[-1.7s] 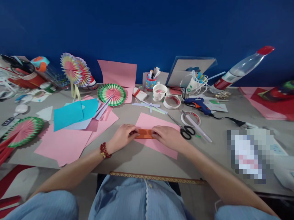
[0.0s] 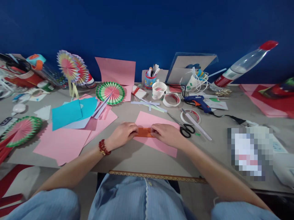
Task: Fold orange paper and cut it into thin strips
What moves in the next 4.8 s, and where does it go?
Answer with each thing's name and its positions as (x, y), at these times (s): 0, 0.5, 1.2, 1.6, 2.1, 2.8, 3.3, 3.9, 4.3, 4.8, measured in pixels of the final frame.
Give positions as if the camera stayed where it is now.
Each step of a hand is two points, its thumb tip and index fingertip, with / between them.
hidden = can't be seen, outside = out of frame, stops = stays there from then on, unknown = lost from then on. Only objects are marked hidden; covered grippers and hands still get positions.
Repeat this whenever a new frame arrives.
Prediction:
orange paper: (146, 132) (148, 132) (149, 133) (148, 133) (149, 132) (153, 133) (156, 133) stops
left hand: (137, 132)/(137, 134) (137, 131)/(137, 134) (137, 131)/(136, 135) (137, 131)/(136, 135) (137, 131)/(138, 133) (150, 145)/(153, 139) (154, 148)/(161, 135) (154, 145)/(160, 135) (154, 147)/(160, 134) (155, 150)/(163, 138)
right hand: (153, 132)/(153, 134) (160, 133)/(159, 136) (159, 134)/(160, 136) (159, 134)/(160, 137) (158, 134)/(160, 134) (163, 134)/(163, 135) (175, 136)/(173, 138) (176, 136)/(176, 139) stops

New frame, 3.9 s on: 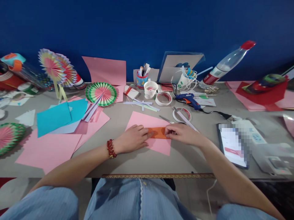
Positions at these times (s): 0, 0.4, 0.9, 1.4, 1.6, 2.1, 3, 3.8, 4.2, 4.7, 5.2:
orange paper: (150, 132) (150, 132) (150, 132) (150, 132) (150, 132) (150, 132) (149, 136) (147, 136) (146, 136) (145, 119) (139, 124)
left hand: (148, 145)/(153, 134) (148, 146)/(154, 133) (149, 150)/(156, 137) (150, 151)/(156, 137) (151, 151)/(156, 137) (142, 153)/(144, 141) (133, 130)/(138, 131) (131, 129)/(132, 130) (127, 125)/(127, 125) (132, 129)/(136, 131) (132, 129)/(131, 134)
right hand: (169, 134)/(169, 137) (169, 135)/(170, 137) (169, 135)/(169, 137) (168, 150)/(165, 136) (174, 151)/(171, 136) (176, 140)/(174, 131) (160, 138)/(160, 135) (166, 131)/(165, 138) (169, 133)/(167, 138) (167, 137)/(160, 131) (155, 141)/(150, 132)

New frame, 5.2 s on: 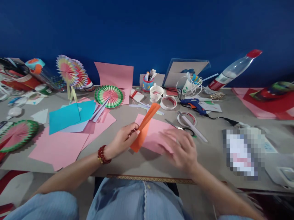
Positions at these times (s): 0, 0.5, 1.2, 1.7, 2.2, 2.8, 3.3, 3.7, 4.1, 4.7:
orange paper: (145, 126) (141, 139) (138, 145) (138, 146) (139, 144) (149, 140) (150, 135) (148, 137) (147, 137) (145, 136)
left hand: (138, 131)/(136, 136) (134, 137)/(135, 139) (145, 139)/(140, 142) (145, 138)/(141, 142) (145, 139)/(140, 142) (134, 137)/(136, 138) (132, 136)/(135, 137) (137, 141)/(143, 139) (136, 141)/(137, 140) (135, 134)/(135, 136)
right hand: (161, 144)/(156, 134) (156, 135)/(154, 130) (152, 132)/(155, 136) (151, 135)/(155, 136) (155, 131)/(158, 134) (167, 134)/(163, 132) (173, 141)/(167, 141) (162, 144)/(155, 143) (157, 143)/(152, 141) (155, 138)/(150, 137)

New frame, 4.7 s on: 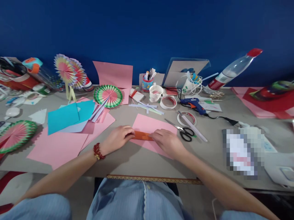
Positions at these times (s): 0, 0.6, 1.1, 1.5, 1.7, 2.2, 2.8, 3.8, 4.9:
left hand: (134, 134)/(135, 136) (134, 133)/(134, 135) (134, 134)/(134, 135) (134, 134)/(133, 136) (134, 134)/(134, 136) (134, 134)/(133, 136) (135, 134)/(142, 136) (135, 135)/(141, 136) (125, 136)/(137, 137)
right hand: (155, 137)/(150, 137) (154, 136)/(150, 137) (154, 136)/(150, 137) (154, 136)/(150, 138) (154, 136)/(150, 137) (153, 136)/(150, 137) (160, 136)/(156, 137) (166, 137)/(164, 138) (179, 144)/(167, 141)

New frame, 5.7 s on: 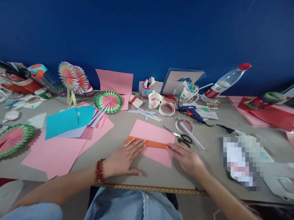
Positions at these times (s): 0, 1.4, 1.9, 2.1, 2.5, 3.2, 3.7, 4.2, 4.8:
orange paper: (149, 144) (137, 136) (144, 139) (145, 140) (147, 146) (143, 144) (140, 143) (139, 141) (139, 144)
left hand: (143, 177)/(148, 146) (141, 144)/(145, 147) (138, 139)/(139, 140) (134, 139)/(141, 136) (137, 147)/(142, 143) (135, 142)/(134, 143) (128, 138)/(127, 141) (128, 136)/(126, 138) (129, 141)/(128, 142)
right hand: (180, 154)/(166, 149) (146, 153)/(147, 154) (155, 143)/(147, 141) (158, 144)/(154, 145) (156, 150)/(154, 150) (149, 145)/(147, 144) (145, 142)/(147, 142) (142, 139)/(144, 139) (142, 146)/(143, 144)

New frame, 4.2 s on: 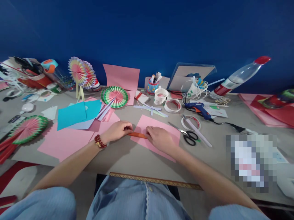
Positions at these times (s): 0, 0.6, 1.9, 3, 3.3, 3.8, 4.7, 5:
orange paper: (144, 136) (144, 138) (152, 140) (155, 139) (154, 139) (154, 139) (151, 138) (150, 138)
left hand: (133, 130)/(131, 132) (135, 135)/(133, 136) (148, 138)/(147, 138) (147, 134)/(148, 136) (147, 134)/(147, 137) (147, 134)/(147, 137) (146, 134)/(146, 136) (141, 134)/(142, 135)
right hand: (147, 133)/(149, 134) (146, 140)/(148, 139) (165, 140)/(163, 142) (167, 138)/(165, 138) (167, 139)/(165, 139) (167, 139)/(165, 139) (165, 140)/(157, 140) (165, 140)/(158, 142)

